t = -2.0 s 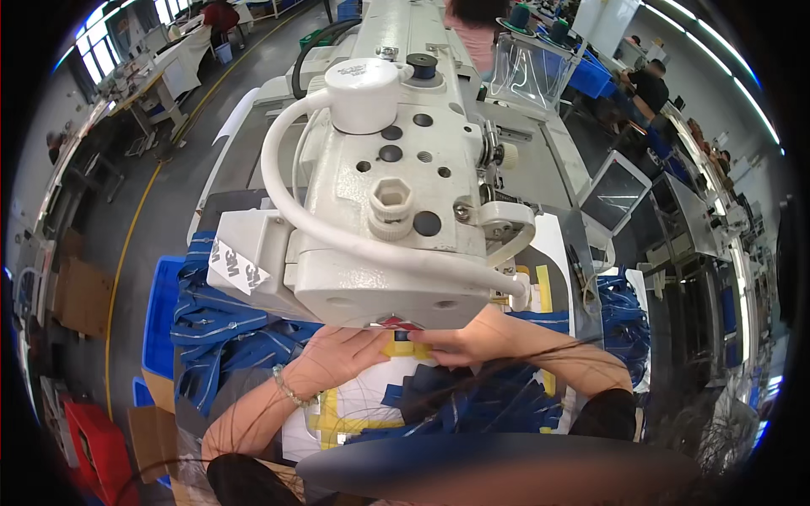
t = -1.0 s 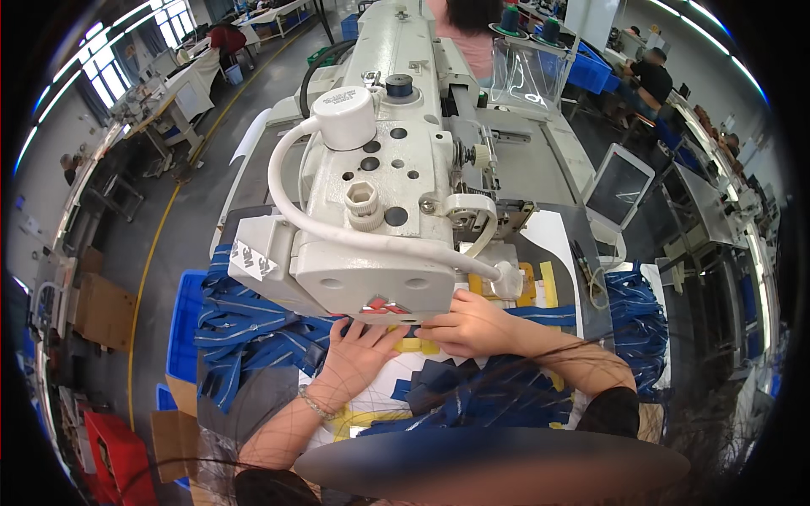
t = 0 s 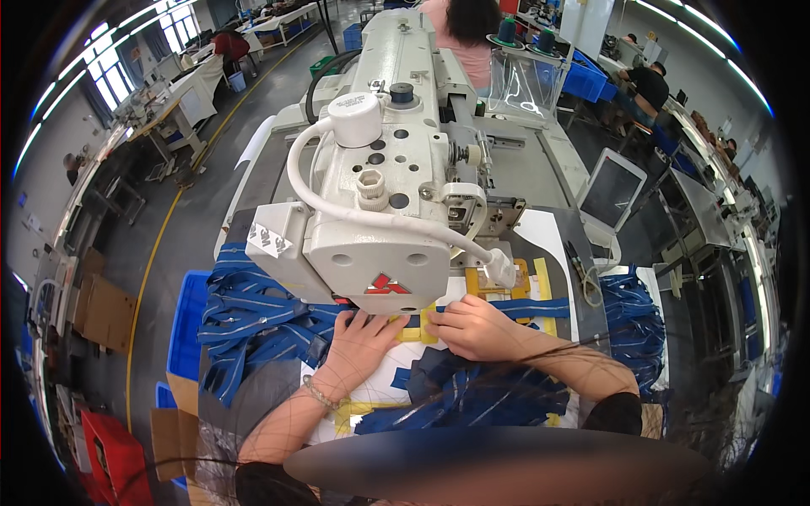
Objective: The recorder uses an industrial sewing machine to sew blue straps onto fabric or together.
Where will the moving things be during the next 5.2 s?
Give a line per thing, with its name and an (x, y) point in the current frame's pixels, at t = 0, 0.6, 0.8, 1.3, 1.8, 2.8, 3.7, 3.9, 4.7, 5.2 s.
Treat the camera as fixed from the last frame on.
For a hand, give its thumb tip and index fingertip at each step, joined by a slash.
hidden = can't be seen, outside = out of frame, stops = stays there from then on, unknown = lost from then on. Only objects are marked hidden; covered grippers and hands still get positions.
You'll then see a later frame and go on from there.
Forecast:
blue zipper with dark end tab: (513, 307) (507, 309) (500, 308) (502, 290) (505, 289) (495, 316) (479, 316) (481, 315) (490, 324) (489, 331)
left hand: (394, 344)/(404, 319) (389, 344)/(400, 319) (384, 341)/(394, 318) (383, 329)/(377, 292) (392, 328)/(389, 295) (384, 343)/(375, 320) (382, 334)/(371, 318) (380, 331)/(368, 315) (392, 349)/(382, 345) (391, 348)/(388, 334)
right hand: (451, 344)/(436, 331) (448, 344)/(431, 330) (441, 343)/(424, 329) (444, 323)/(424, 311) (452, 323)/(432, 310) (457, 357)/(438, 338) (448, 287)/(456, 276) (464, 312)/(464, 293) (440, 334)/(434, 314) (442, 342)/(425, 327)

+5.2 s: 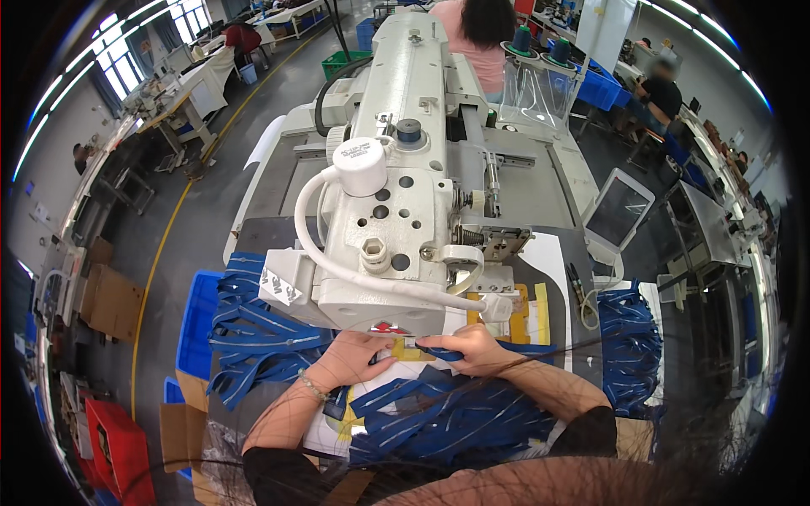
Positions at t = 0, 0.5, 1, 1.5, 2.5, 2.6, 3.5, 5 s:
blue zipper with dark end tab: (487, 348) (495, 352) (496, 359) (490, 376) (484, 380) (481, 380) (482, 374) (285, 356)
left hand: (393, 360)/(391, 346) (395, 362)/(396, 341) (391, 367)/(385, 355) (395, 373)/(397, 347) (404, 365)/(409, 356) (402, 367)/(404, 359) (404, 369)/(417, 349) (218, 336)/(203, 323)
right hand: (441, 357)/(425, 343) (449, 376)/(438, 365) (453, 394)/(452, 386) (447, 420)/(440, 414) (449, 441)/(453, 435) (447, 433)/(445, 428) (438, 403)/(425, 392) (487, 379)/(475, 366)

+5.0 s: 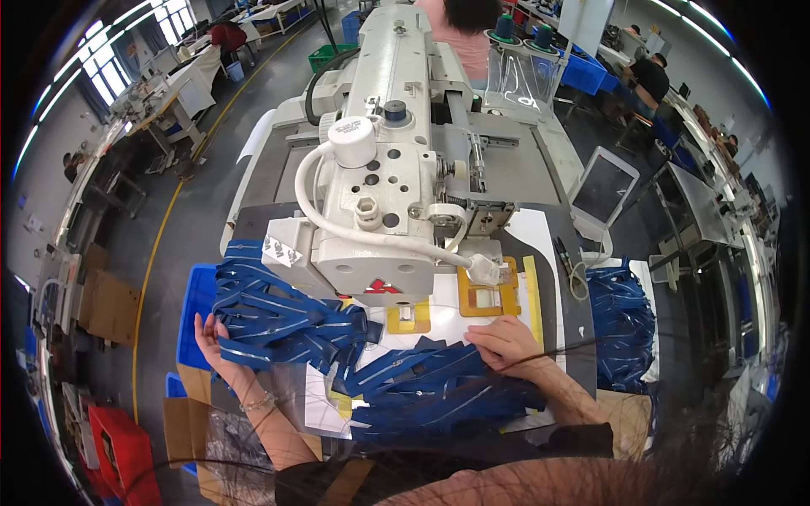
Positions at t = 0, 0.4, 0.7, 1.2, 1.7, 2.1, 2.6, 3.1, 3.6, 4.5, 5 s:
left hand: (220, 322)/(204, 311) (186, 358)/(172, 378) (279, 335)/(266, 325) (408, 357)/(419, 350) (426, 356)/(430, 341) (432, 354)/(428, 347) (423, 368)/(434, 357) (428, 365)/(437, 356) (425, 347)/(415, 344) (422, 344)/(412, 346) (419, 340)/(411, 343)
right hand: (481, 351)/(469, 337) (468, 351)/(465, 342) (465, 356)/(468, 345) (468, 352)/(468, 345) (467, 356)/(468, 352) (465, 355)/(467, 353) (452, 343)/(448, 344) (439, 343)/(445, 345) (439, 348)/(433, 342) (432, 348)/(430, 345) (432, 345)/(429, 341)

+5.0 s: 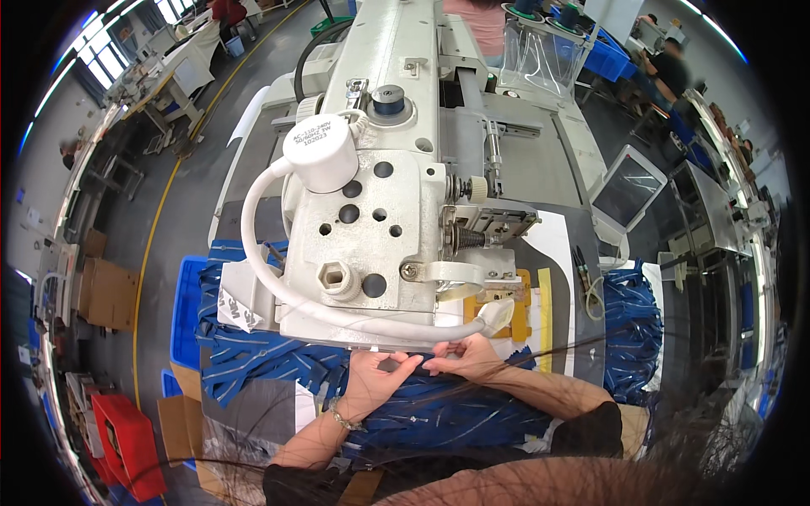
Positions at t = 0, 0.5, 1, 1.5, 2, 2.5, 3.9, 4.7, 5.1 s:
left hand: (416, 359)/(407, 362) (419, 367)/(406, 360) (422, 363)/(409, 369) (421, 370)/(406, 376) (425, 383)/(405, 388) (424, 387)/(397, 393) (422, 378)/(415, 379) (421, 373)/(410, 375) (420, 372)/(403, 377)
right hand: (430, 366)/(427, 359) (433, 367)/(432, 363) (434, 366)/(433, 362) (431, 372)/(432, 368) (430, 388)/(435, 379) (429, 390)/(439, 381) (430, 392)/(433, 379) (425, 386)/(432, 376) (426, 383)/(435, 374)

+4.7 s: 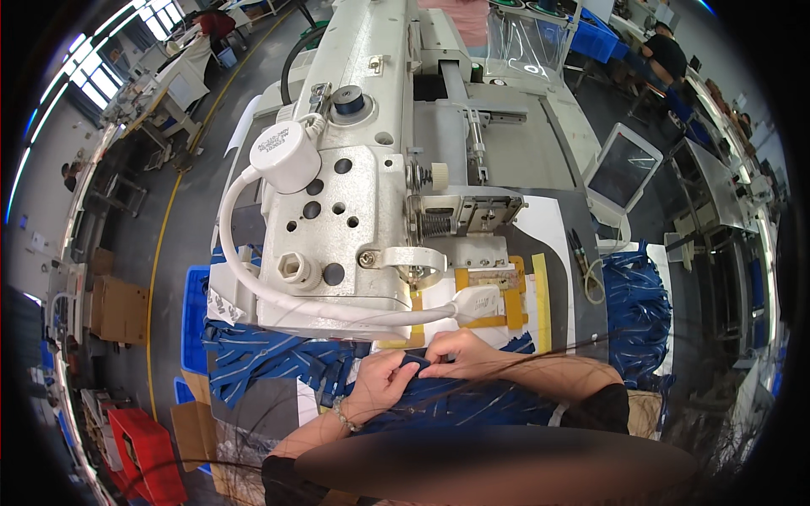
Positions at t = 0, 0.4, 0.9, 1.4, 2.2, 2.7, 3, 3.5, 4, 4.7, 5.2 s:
small dark fabric patch: (415, 362) (415, 360) (418, 362) (414, 358) (418, 359) (419, 359) (420, 355) (412, 330) (401, 327) stops
left hand: (419, 365)/(408, 368) (417, 364)/(401, 370) (419, 368)/(404, 371) (423, 376)/(406, 377) (425, 369)/(426, 367) (416, 364)/(415, 371) (417, 360)/(410, 368) (402, 362)/(386, 360) (411, 379)/(405, 346) (416, 368)/(406, 328) (394, 363)/(388, 349)
right hand: (424, 378)/(431, 368) (424, 375)/(434, 366) (425, 377)/(434, 368) (428, 377)/(441, 369) (425, 363)/(432, 368) (426, 368)/(433, 368) (427, 363)/(436, 361) (415, 325)/(426, 333) (407, 316)/(417, 327) (409, 320)/(421, 328) (439, 347)/(415, 328)

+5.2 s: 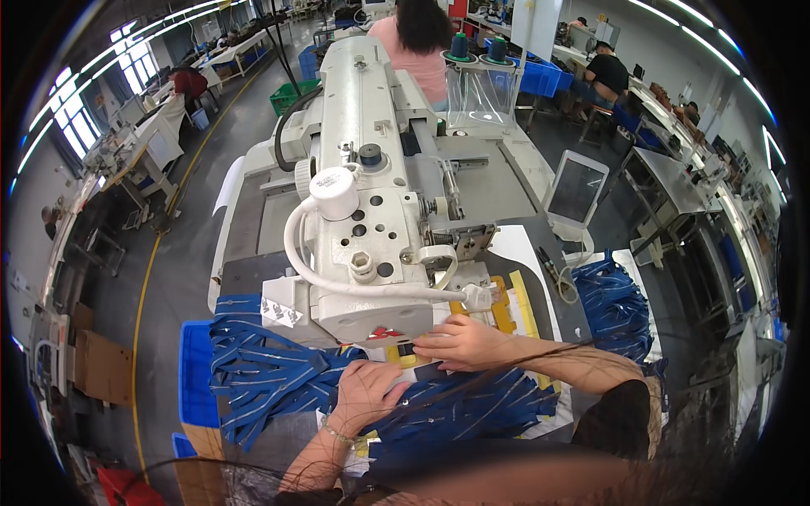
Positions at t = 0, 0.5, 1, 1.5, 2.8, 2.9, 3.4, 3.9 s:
blue zipper with silver teeth: hidden hidden hidden hidden (452, 453) (445, 459) (441, 459) (434, 463)
left hand: (406, 383)/(400, 369) (396, 382)/(390, 378) (392, 385)/(389, 382) (387, 375)/(386, 373) (424, 456)/(419, 451) (416, 467)/(411, 455) (411, 477)/(422, 471) (397, 482)/(414, 473)
right hand: (442, 364)/(419, 350) (439, 367)/(415, 356) (440, 359)/(422, 349) (447, 352)/(438, 345) (491, 445)/(484, 442) (486, 457)/(477, 457) (458, 464)/(453, 464) (461, 449)/(446, 440)

